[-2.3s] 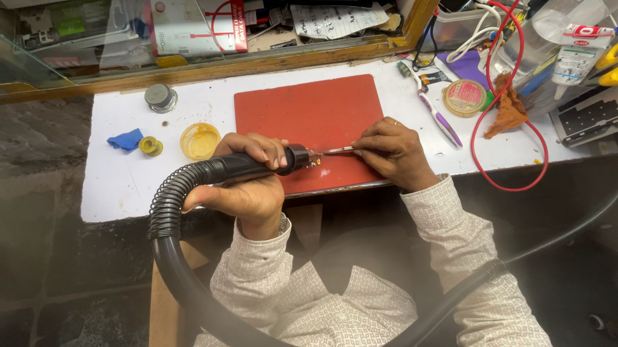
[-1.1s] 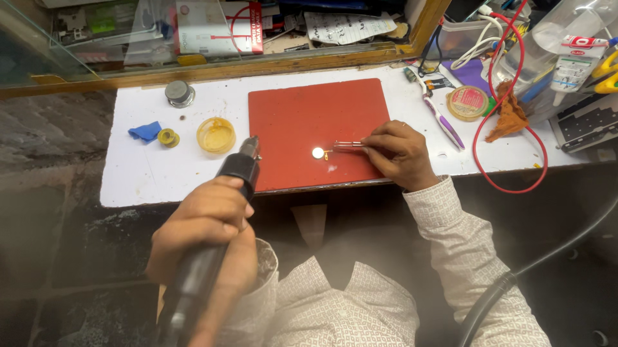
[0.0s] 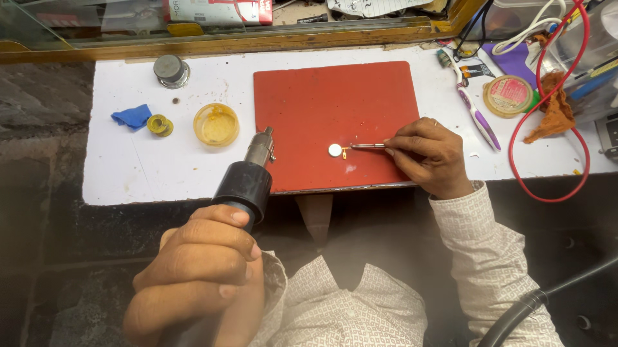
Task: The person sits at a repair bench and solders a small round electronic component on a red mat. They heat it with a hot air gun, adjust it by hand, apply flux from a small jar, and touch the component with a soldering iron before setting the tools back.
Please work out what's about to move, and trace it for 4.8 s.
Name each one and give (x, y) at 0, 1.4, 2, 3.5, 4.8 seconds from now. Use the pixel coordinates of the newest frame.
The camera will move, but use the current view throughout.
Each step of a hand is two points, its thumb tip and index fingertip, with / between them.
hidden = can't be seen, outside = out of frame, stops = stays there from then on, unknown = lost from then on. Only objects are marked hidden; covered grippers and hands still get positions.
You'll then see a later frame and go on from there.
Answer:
black hot air gun: (235, 207) hidden hidden outside hidden
metal tweezers: (377, 147) hidden hidden hidden (466, 123)
left hand: (226, 322)/(219, 287) (478, 140)/(408, 61) (561, 197)/(582, 195) (274, 207)/(257, 186) (279, 200)/(265, 178)
right hand: (391, 148)/(389, 140) (340, 304)/(347, 306) (583, 297)/outside outside (487, 108)/(504, 94)

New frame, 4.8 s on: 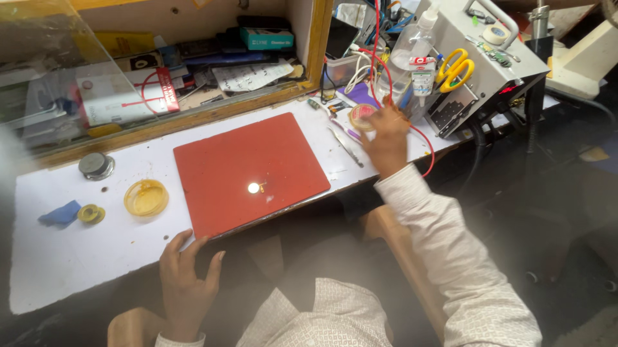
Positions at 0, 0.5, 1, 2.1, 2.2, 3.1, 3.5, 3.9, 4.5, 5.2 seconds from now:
thin green wire: hidden hidden hidden hidden hidden hidden hidden hidden (322, 200) (531, 1)
left hand: (220, 254)/(201, 237) (225, 255)/(207, 240) (225, 255)/(209, 242) (302, 218)/(292, 201) (301, 219)/(292, 203) (248, 196)/(234, 187) (252, 191)/(239, 178) (254, 195)/(252, 185) (287, 199)/(285, 194) (216, 189)/(214, 190)
right hand: (360, 133)/(365, 121) (490, 32)/(493, 22) (482, 16)/(486, 11) (485, 22)/(484, 15) (485, 25)/(481, 13) (486, 17)/(483, 18) (414, 64)/(408, 51) (255, 198)/(257, 198) (340, 211)/(316, 188) (515, 24)/outside

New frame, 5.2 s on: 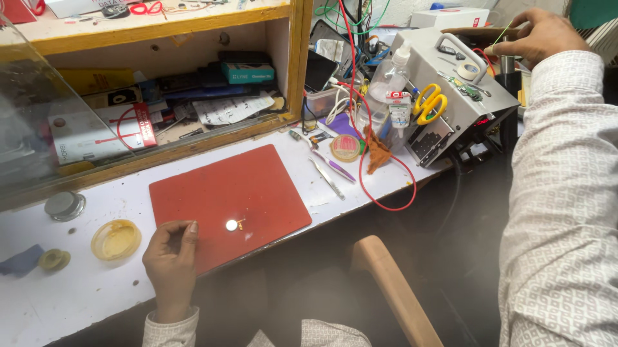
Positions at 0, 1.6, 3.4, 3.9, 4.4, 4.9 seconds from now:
left hand: (193, 225)/(191, 226) (243, 243)/(234, 229) (234, 258)/(220, 240) (244, 253)/(227, 238) (250, 261)/(240, 248) (263, 279)/(252, 266)
right hand: (487, 57)/(514, 26) (378, 204)/(376, 187) (560, 138)/(554, 151) unknown

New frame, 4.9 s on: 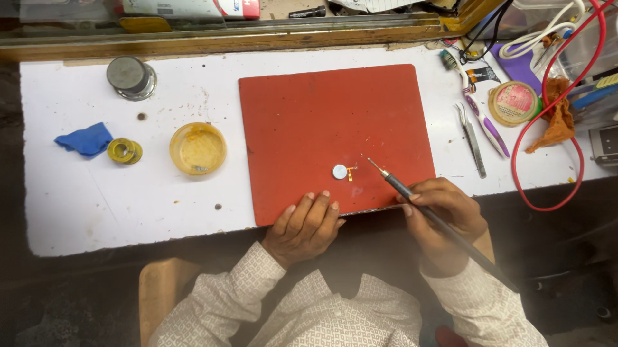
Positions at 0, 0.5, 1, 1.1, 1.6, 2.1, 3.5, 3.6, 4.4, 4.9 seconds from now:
soldering iron: (417, 202) (405, 205) (405, 205) (404, 204) (405, 203) (406, 202) (405, 202) (405, 201) (333, 224) (293, 180)
left hand: (341, 220)/(334, 204) (334, 219)/(332, 206) (333, 219)/(331, 208) (333, 219)/(330, 208) (334, 218)/(331, 207) (333, 218)/(331, 207) (333, 217)/(332, 206) (333, 216)/(332, 205) (342, 244)/(343, 226) (296, 180)/(309, 179)
right hand: (406, 202)/(415, 193) (400, 202)/(399, 192) (398, 200)/(400, 189) (398, 199)/(400, 188) (399, 199)/(400, 188) (398, 197)/(400, 186) (399, 197)/(400, 188) (399, 197)/(401, 188) (329, 239)/(342, 231) (382, 257)/(382, 255)

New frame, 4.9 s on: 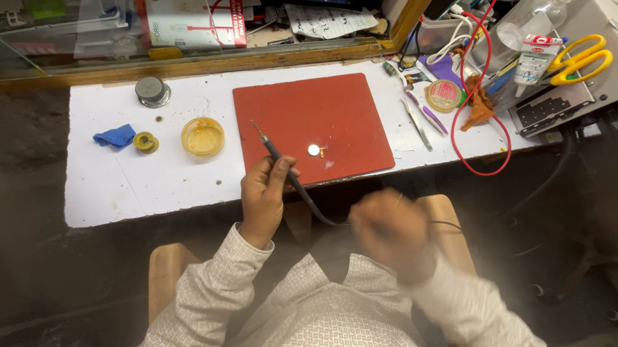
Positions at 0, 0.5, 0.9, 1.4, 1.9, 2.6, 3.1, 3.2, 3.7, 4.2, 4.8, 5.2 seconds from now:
left hand: (283, 161)/(294, 164) (294, 162)/(302, 166) (293, 161)/(301, 167) (292, 162)/(299, 167) (289, 163)/(297, 166) (288, 164)/(297, 168) (288, 164)/(297, 167) (288, 164)/(297, 168) (288, 163)/(297, 166) (288, 161)/(297, 165) (284, 162)/(293, 168) (296, 164)/(297, 168)
right hand: (358, 219)/(358, 215) (336, 141)/(336, 136) (335, 136)/(338, 136) (351, 122)/(349, 124) (352, 117)/(350, 121) (345, 117)/(345, 123) (345, 114)/(343, 121) (346, 115)/(343, 122) (348, 116)/(340, 121) (342, 113)/(330, 87) (428, 143)/(431, 133) (424, 106)/(427, 95)

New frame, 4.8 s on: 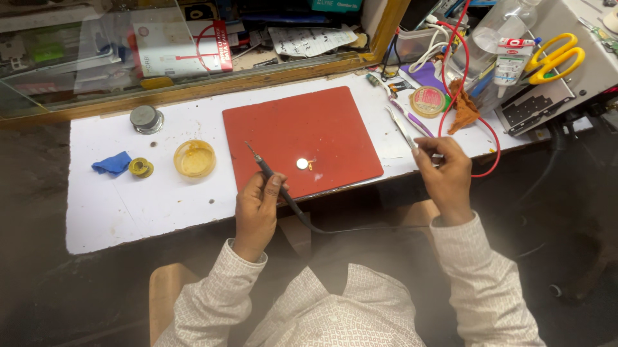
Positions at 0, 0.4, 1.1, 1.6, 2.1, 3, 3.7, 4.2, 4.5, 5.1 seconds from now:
soldering iron: (273, 179) (282, 185) (295, 173) (294, 173) (295, 172) (294, 173) (287, 175) (306, 175) (364, 119) (366, 124)
purple and white toothbrush: (402, 109) (403, 101) (323, 176) (328, 185) (335, 200) (351, 196) (371, 109) stops
left hand: (276, 177)/(285, 182) (286, 178)/(289, 182) (303, 166)/(288, 178) (303, 165)/(288, 177) (302, 165)/(289, 177) (300, 168)/(288, 180) (291, 168)/(295, 170) (295, 178)/(305, 174) (281, 169)/(277, 154) (289, 176)/(281, 163)
right hand: (416, 150)/(418, 141) (411, 114)/(413, 103) (337, 216)/(332, 187) (342, 223)/(336, 192) (349, 237)/(343, 207) (373, 229)/(364, 204) (368, 158)/(372, 145) (321, 202)/(323, 176) (371, 131)/(372, 118) (588, 35)/(587, 28)

